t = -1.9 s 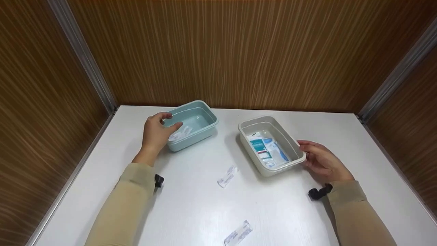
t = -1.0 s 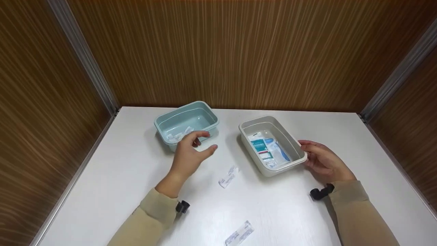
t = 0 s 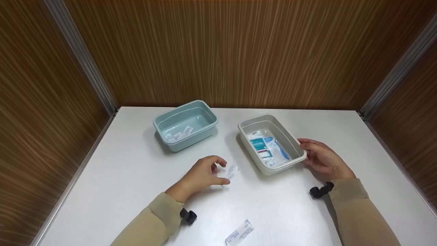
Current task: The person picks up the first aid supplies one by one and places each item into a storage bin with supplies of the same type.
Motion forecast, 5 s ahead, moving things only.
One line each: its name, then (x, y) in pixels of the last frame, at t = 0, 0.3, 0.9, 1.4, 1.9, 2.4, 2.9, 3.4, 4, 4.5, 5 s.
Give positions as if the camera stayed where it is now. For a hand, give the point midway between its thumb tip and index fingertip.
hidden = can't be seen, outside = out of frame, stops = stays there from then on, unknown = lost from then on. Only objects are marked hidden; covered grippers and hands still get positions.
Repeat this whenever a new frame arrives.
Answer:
white wrapped adhesive bandage: (229, 175) (229, 176) (228, 173) (229, 171) (227, 164) (223, 159) (220, 153) (211, 140) (178, 117) (178, 134) (178, 134)
left hand: (232, 172) (230, 177) (229, 174) (228, 171) (227, 166) (224, 160) (221, 154) (212, 142) (180, 119) (181, 122) (207, 138)

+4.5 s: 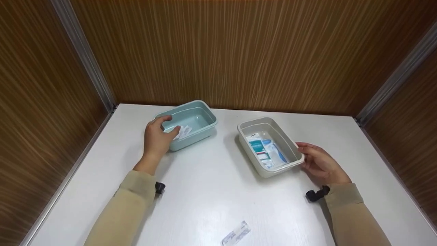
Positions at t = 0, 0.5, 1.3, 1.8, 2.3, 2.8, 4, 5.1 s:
white wrapped adhesive bandage: (236, 234) (236, 234) (236, 234) (236, 234) (236, 234) (236, 234) (237, 228) (236, 210)
left hand: (181, 121) (207, 138) (243, 181) (248, 214) (245, 225) (245, 228) (245, 227) (243, 197)

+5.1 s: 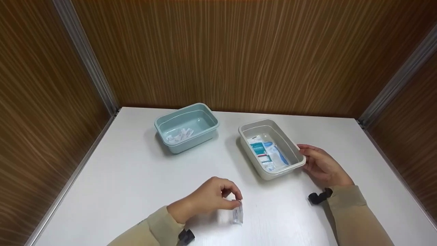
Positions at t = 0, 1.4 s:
white wrapped adhesive bandage: (238, 213) (189, 126)
left hand: (245, 200) (196, 117)

